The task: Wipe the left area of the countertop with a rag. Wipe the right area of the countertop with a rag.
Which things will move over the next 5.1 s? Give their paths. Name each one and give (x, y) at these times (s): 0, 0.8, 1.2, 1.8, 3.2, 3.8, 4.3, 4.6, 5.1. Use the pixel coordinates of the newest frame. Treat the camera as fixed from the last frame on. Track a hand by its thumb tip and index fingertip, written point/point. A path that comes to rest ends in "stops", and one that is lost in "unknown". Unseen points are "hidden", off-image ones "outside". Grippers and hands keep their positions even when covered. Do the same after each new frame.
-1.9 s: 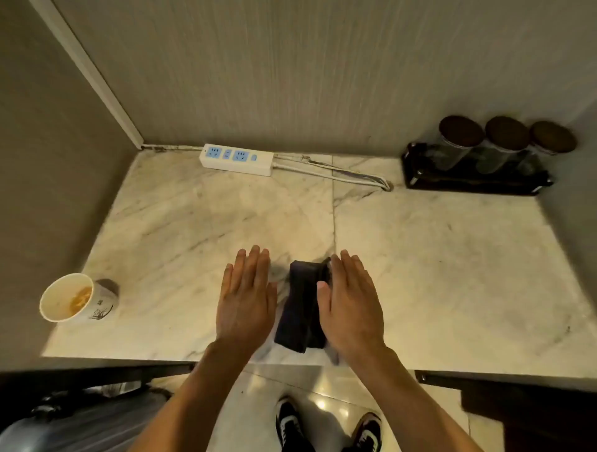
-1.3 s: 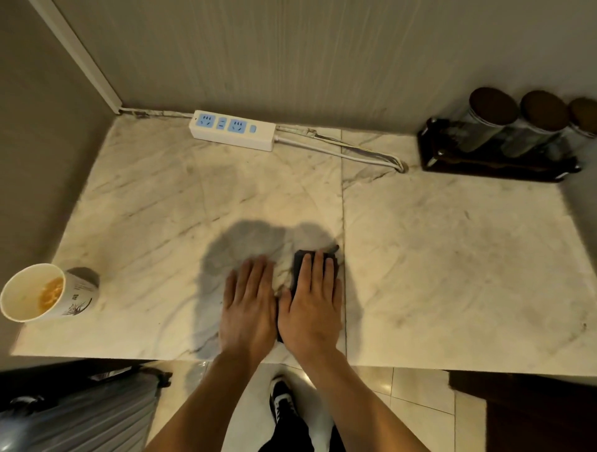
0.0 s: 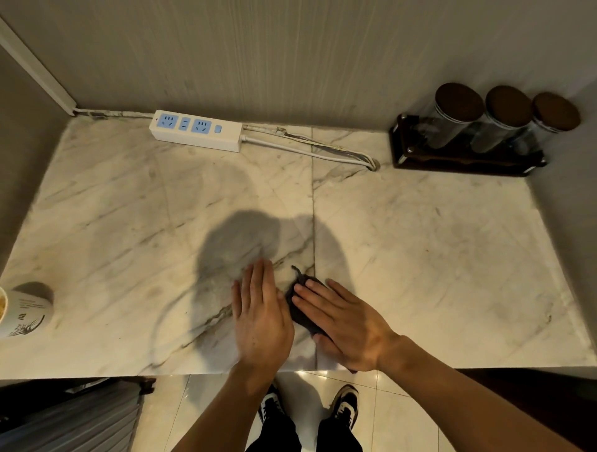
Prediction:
dark folded rag: (323, 321) (329, 242) (332, 209) (356, 211) (383, 326) (406, 331) (413, 296) (412, 272) (412, 224)
left hand: (276, 290)/(263, 265) (289, 291)/(271, 265) (290, 290)/(272, 264) (289, 291)/(272, 265) (294, 290)/(276, 265) (342, 268)/(319, 246) (344, 270)/(318, 246) stops
right hand: (314, 330)/(298, 290) (317, 249)/(306, 216) (319, 210)/(318, 179) (345, 204)/(368, 183) (367, 319)/(386, 290) (388, 337)/(380, 296) (396, 306)/(382, 269) (395, 279)/(382, 245) (392, 231)/(386, 198)

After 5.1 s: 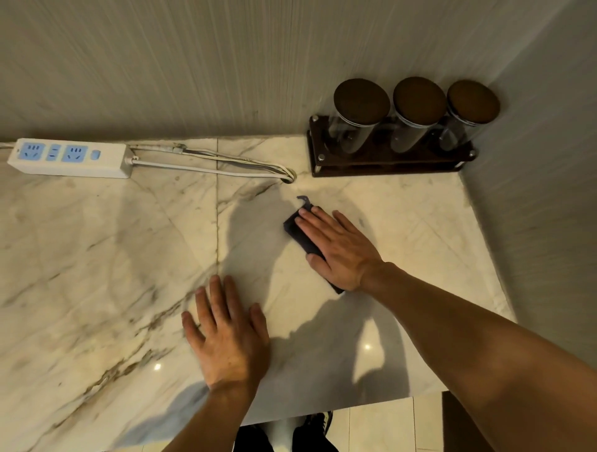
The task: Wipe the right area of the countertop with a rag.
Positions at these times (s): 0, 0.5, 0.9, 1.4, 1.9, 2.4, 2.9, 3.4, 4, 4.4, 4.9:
dark folded rag: (324, 246) (327, 221) (336, 224) (347, 254) (358, 310) (370, 359) (393, 365) (403, 350) (401, 283) (393, 245) (391, 219)
left hand: (250, 310)/(222, 285) (252, 308)/(223, 284) (251, 309)/(224, 284) (251, 310)/(224, 286) (252, 307)/(226, 281) (262, 309)/(242, 280) (326, 306)/(307, 275) (329, 304)/(306, 275) stops
right hand: (308, 252)/(300, 215) (313, 213)/(324, 181) (328, 214)/(355, 192) (341, 244)/(373, 226) (352, 301)/(385, 282) (358, 349)/(390, 316) (375, 366)/(378, 321) (389, 358)/(374, 316) (388, 288)/(375, 251) (378, 250)/(368, 213) (377, 212)/(384, 181)

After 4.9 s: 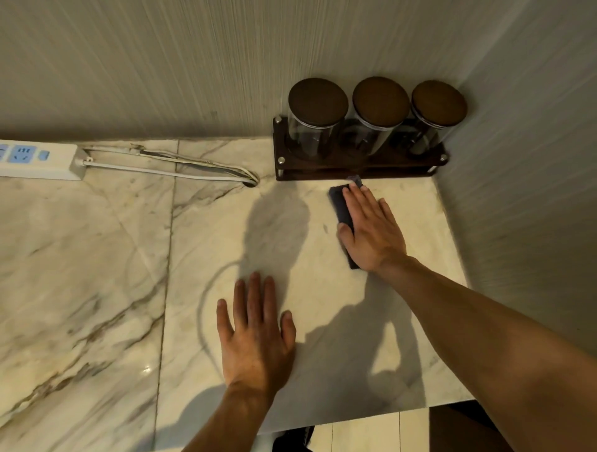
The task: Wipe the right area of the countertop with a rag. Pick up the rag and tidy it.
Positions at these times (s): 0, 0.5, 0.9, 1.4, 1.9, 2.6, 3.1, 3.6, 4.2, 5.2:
dark folded rag: (357, 226) (369, 224) (374, 246) (381, 300) (395, 368) (419, 348) (407, 264) (406, 218) (419, 243) (455, 377)
left hand: (284, 313)/(263, 285) (284, 316)/(263, 284) (284, 315)/(262, 283) (286, 314)/(264, 279) (285, 314)/(269, 283) (327, 318)/(305, 283) (325, 315)/(305, 283) (323, 315)/(305, 282) (323, 315)/(304, 281) (331, 332)/(311, 290)
right hand: (342, 218)/(350, 186) (361, 213)/(386, 191) (367, 236)/(396, 215) (375, 292)/(408, 271) (385, 359)/(410, 320) (402, 348)/(392, 303) (392, 265)/(386, 225) (393, 209)/(407, 179) (415, 234)/(445, 216) (460, 374)/(491, 359)

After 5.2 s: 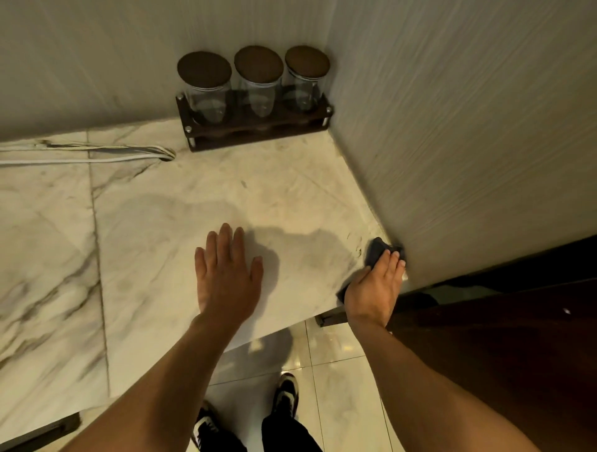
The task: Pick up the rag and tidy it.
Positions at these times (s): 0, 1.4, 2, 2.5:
dark folded rag: (369, 274) (164, 416) (35, 363) (54, 348)
left hand: (256, 256)/(235, 230) (97, 367)/(98, 379) outside outside
right hand: (371, 270)/(391, 252) (185, 347)/(129, 377) (75, 320)/(59, 310) (48, 299)/(35, 287)

